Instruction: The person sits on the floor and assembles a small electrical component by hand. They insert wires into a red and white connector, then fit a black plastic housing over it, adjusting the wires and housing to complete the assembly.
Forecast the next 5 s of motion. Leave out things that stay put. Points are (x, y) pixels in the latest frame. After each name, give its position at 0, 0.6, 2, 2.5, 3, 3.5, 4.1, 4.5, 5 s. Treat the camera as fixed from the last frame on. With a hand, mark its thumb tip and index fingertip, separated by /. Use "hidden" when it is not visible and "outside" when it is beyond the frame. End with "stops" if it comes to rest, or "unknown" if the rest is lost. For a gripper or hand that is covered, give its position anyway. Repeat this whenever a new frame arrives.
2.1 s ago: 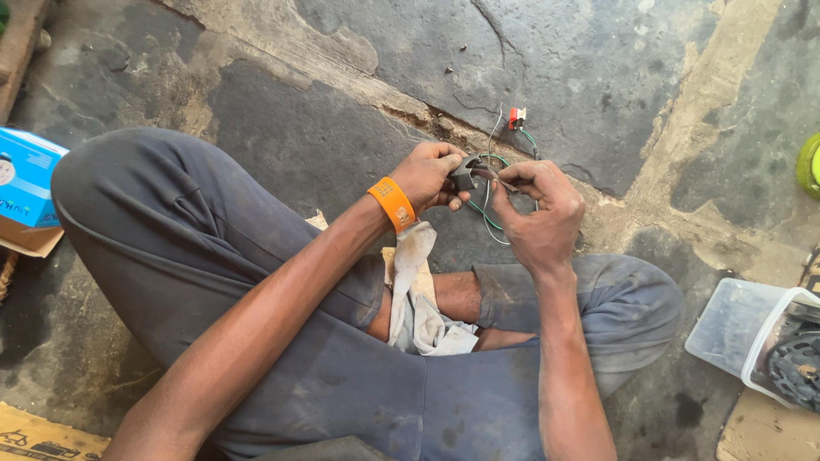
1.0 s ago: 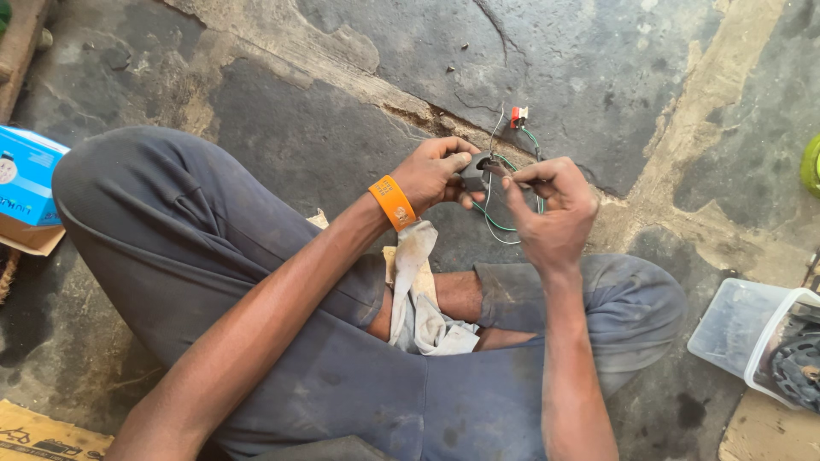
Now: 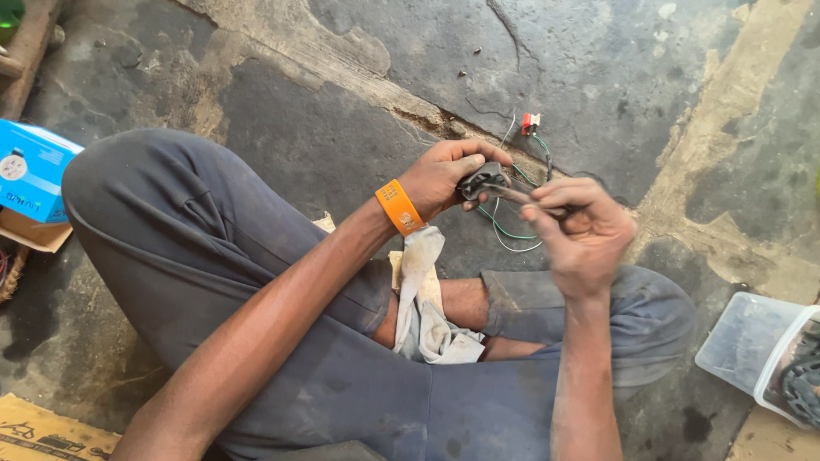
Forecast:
black plastic housing: (480, 181) (470, 179) (475, 169) (483, 170) (473, 174) (477, 165) (458, 155) (455, 166) hidden
thin brownish hand file: (510, 193) (488, 187) (480, 187) (493, 178) (493, 184) (493, 191) (489, 183) (495, 177) (503, 176)
left hand: (483, 157)/(507, 164) (481, 163)/(503, 160) (472, 157)/(494, 155) (477, 153)/(490, 156) (482, 156)/(475, 168) (480, 141)/(484, 158) (455, 126)/(472, 143) (486, 187)/(472, 170) (463, 163)/(458, 160)
right hand: (528, 207)/(545, 196) (496, 197)/(501, 188) (493, 199)/(498, 191) (501, 185)/(503, 170) (474, 189)/(469, 176) (501, 197)/(482, 195) (499, 189)/(501, 178) (506, 177)/(508, 171) (516, 177)/(518, 172)

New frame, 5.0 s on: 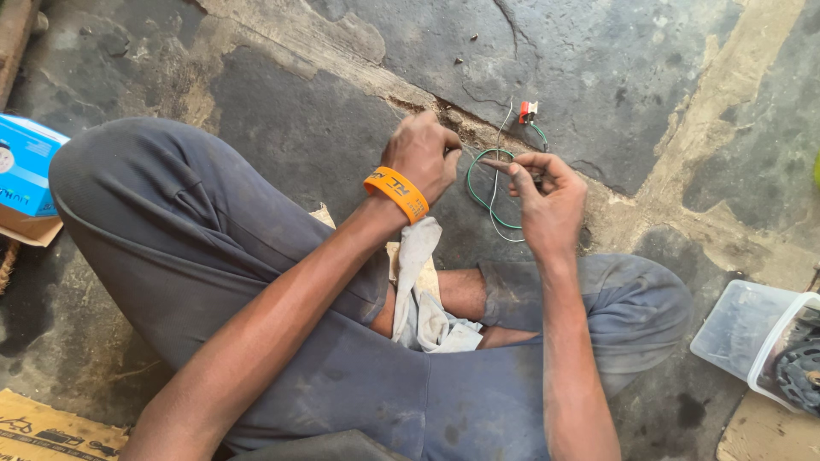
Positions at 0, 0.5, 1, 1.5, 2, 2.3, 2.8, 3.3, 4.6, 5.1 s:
thin brownish hand file: (500, 165) (500, 170) (503, 169) (500, 158) (462, 167) (458, 163) (455, 164) (460, 170) stops
left hand: (459, 152)/(454, 149) (487, 171)/(472, 161) (490, 173)/(474, 163) (449, 117)/(466, 138) (448, 128)/(461, 141) (445, 128)/(461, 141) (449, 129)/(460, 140) (455, 130)/(464, 138) (448, 118)/(458, 127) (453, 124)/(457, 137)
right hand: (513, 166)/(515, 161) (504, 171)/(507, 164) (512, 171)/(514, 162) (509, 173)/(515, 155) (460, 178)/(462, 162) (466, 175)/(468, 159) (470, 174)/(467, 159) (460, 181)/(461, 167) (474, 183)/(470, 172) (461, 178)/(459, 156)

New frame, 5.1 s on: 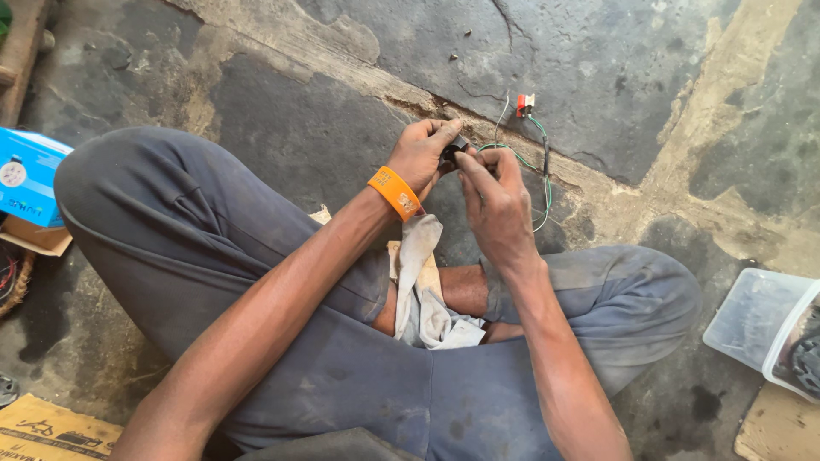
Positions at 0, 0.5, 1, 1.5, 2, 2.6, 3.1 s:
left hand: (454, 121)/(458, 134) (454, 124)/(460, 137) (439, 120)/(450, 136) (429, 115)/(447, 129) (443, 116)/(453, 129) (448, 121)/(452, 136) (442, 122)/(451, 138)
right hand: (462, 174)/(459, 152) (461, 176)/(454, 159) (470, 169)/(462, 152) (469, 172)/(463, 151) (483, 171)/(478, 152) (465, 173)/(462, 153) (479, 179)/(474, 169)

